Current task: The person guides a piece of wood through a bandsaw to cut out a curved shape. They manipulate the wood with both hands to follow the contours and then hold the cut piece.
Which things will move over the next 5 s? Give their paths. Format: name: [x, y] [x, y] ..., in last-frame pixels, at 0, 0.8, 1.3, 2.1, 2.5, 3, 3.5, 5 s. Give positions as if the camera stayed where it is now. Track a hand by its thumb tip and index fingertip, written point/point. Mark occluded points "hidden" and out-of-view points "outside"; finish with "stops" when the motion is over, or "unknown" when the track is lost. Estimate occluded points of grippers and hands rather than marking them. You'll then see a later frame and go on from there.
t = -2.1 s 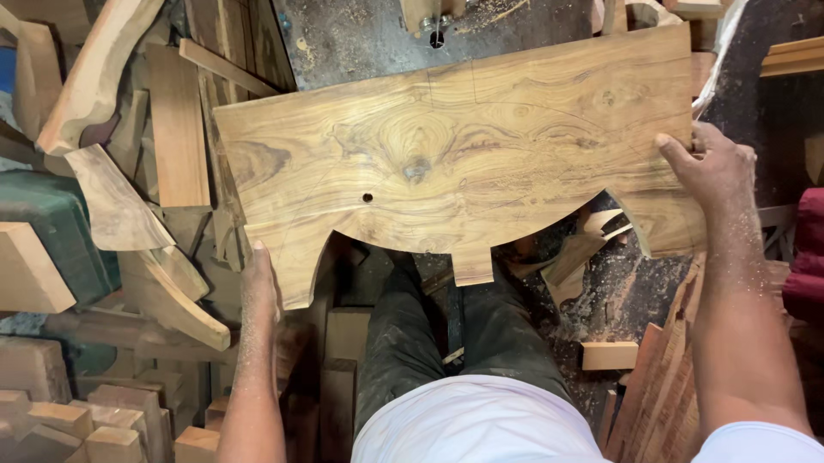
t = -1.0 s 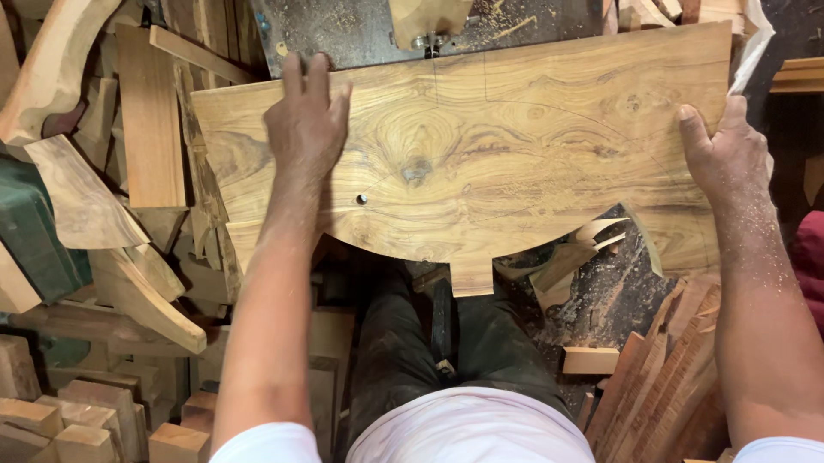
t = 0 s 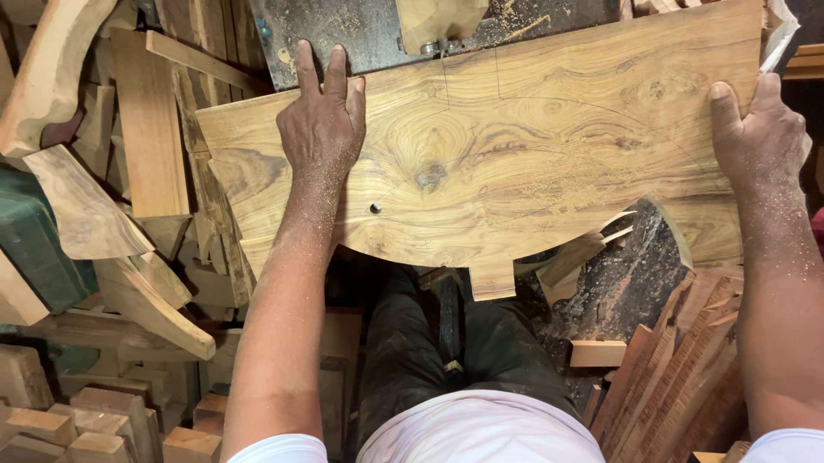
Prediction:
right hand: [716, 101]/[749, 101] [708, 94]/[739, 88] [709, 90]/[746, 83] [726, 75]/[761, 72] [728, 66]/[760, 69] [721, 57]/[753, 62] [728, 62]/[753, 65] [734, 52]/[758, 60]

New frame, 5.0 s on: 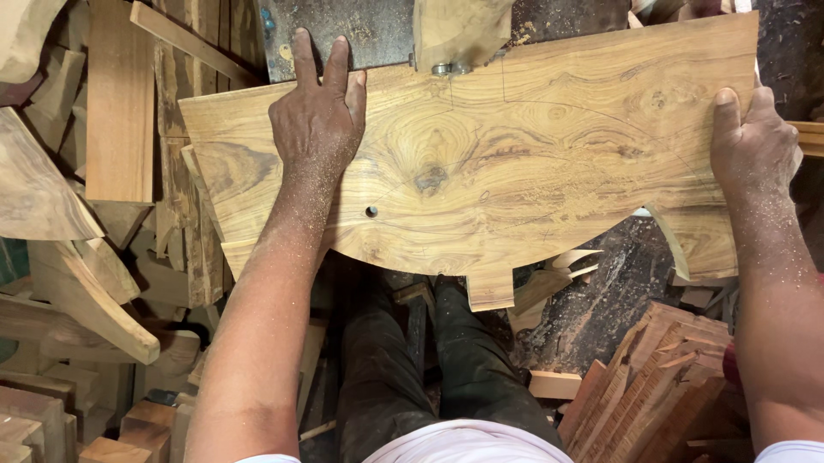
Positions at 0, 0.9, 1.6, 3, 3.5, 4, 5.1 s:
left hand: [357, 75]/[337, 40] [356, 74]/[336, 38] [355, 70]/[334, 33] [355, 59]/[334, 18] [356, 56]/[336, 14] stops

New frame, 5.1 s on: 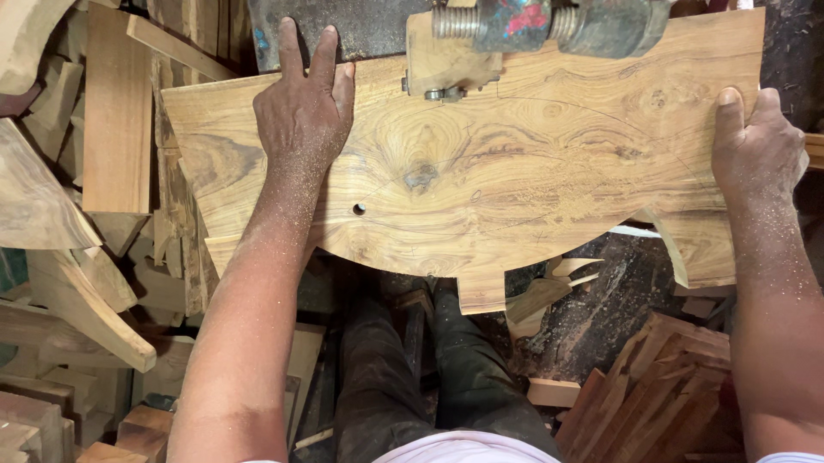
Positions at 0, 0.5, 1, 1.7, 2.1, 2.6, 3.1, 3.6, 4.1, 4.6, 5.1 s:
wide wooden board with curved cutouts: [470, 167] [469, 166] [472, 169] [459, 209] [428, 227] [417, 221] stops
left hand: [346, 69]/[326, 31] [346, 65]/[327, 27] [346, 69]/[329, 30] [335, 121]/[315, 83] [302, 144]/[282, 104] [295, 129]/[276, 92] [298, 128]/[280, 91] [298, 131]/[283, 93] stops
right hand: [731, 112]/[742, 126] [726, 105]/[740, 124] [733, 94]/[743, 118] [705, 141]/[726, 151] [676, 161]/[698, 181] [666, 162]/[686, 183] [671, 159]/[688, 179] [669, 154]/[688, 173] [666, 156]/[685, 176] [668, 157]/[685, 179] [670, 151]/[688, 171]

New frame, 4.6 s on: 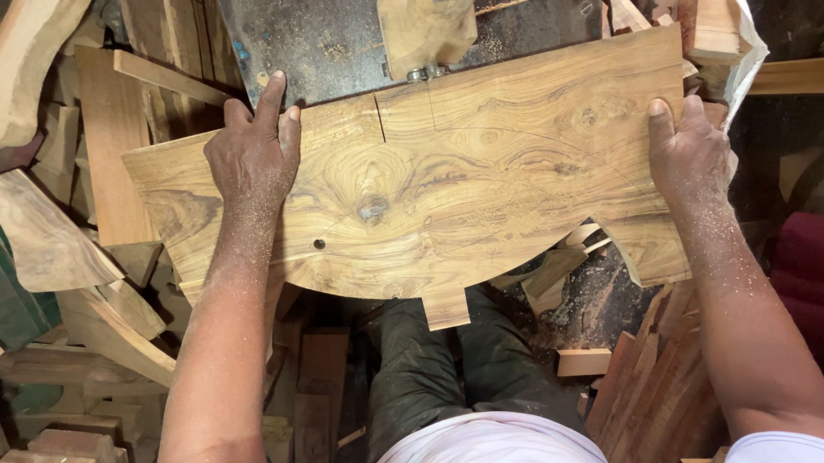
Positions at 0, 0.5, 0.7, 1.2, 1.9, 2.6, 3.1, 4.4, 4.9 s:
right hand: [654, 101]/[672, 121] [656, 95]/[674, 112] [654, 94]/[673, 109] [656, 94]/[673, 111] [655, 91]/[673, 102] [657, 86]/[678, 80] [658, 85]/[678, 85] [664, 80]/[677, 103] [664, 75]/[679, 102]

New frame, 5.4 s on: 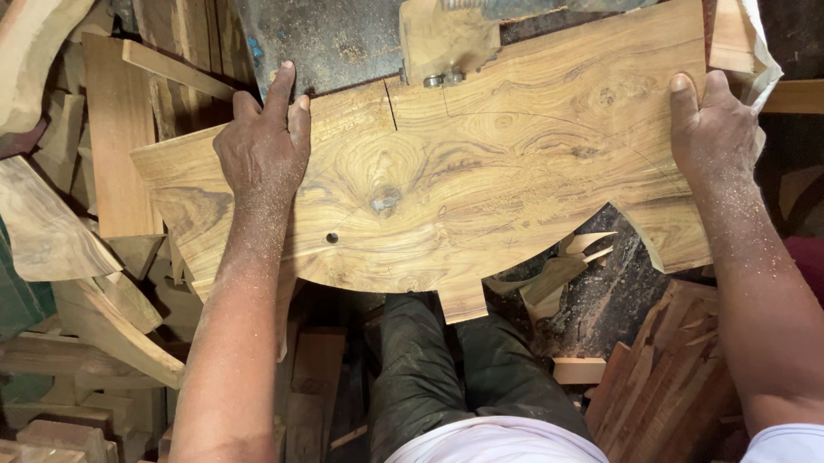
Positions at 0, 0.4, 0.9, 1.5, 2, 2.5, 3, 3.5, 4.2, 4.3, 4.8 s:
left hand: [300, 101]/[282, 68] [299, 98]/[280, 65] [297, 96]/[280, 63] [298, 92]/[279, 59] [295, 89]/[276, 55] [292, 90]/[274, 56] [291, 86]/[272, 52] [289, 85]/[271, 51] stops

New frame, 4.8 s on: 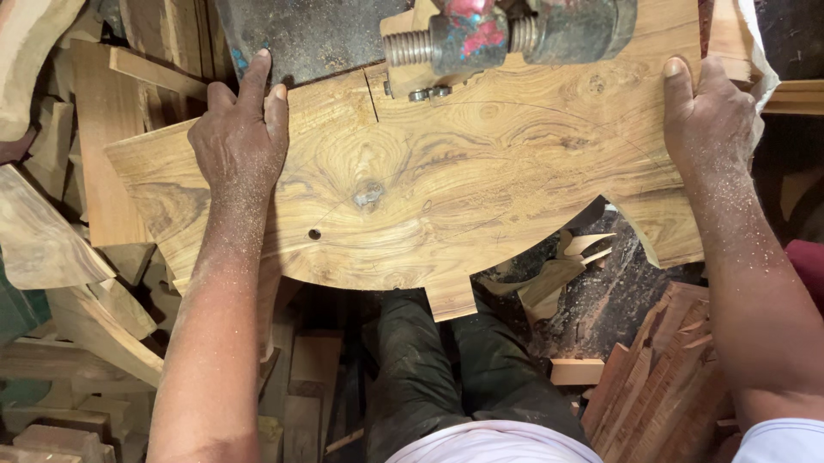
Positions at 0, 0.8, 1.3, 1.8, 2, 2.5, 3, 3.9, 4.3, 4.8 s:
wide wooden board with curved cutouts: [418, 180] [418, 176] [417, 174] [417, 170] [417, 175] [406, 188] [431, 138] [421, 182] [427, 181] [416, 175]
left hand: [276, 89]/[257, 58] [274, 86]/[256, 53] [272, 83]/[252, 51] [273, 84]/[250, 49] [278, 88]/[252, 51] [279, 98]/[242, 57] [270, 66]/[271, 25] [295, 104]/[264, 69] [232, 179]/[188, 151] [198, 318]/[201, 300]
right hand: [677, 63]/[687, 89] [680, 59]/[689, 87] [679, 59]/[689, 85] [675, 49]/[685, 80] [675, 59]/[683, 89] [640, 94]/[661, 97] [656, 80]/[668, 89] [633, 94]/[634, 111] [640, 110]/[651, 122] [633, 106]/[639, 119]

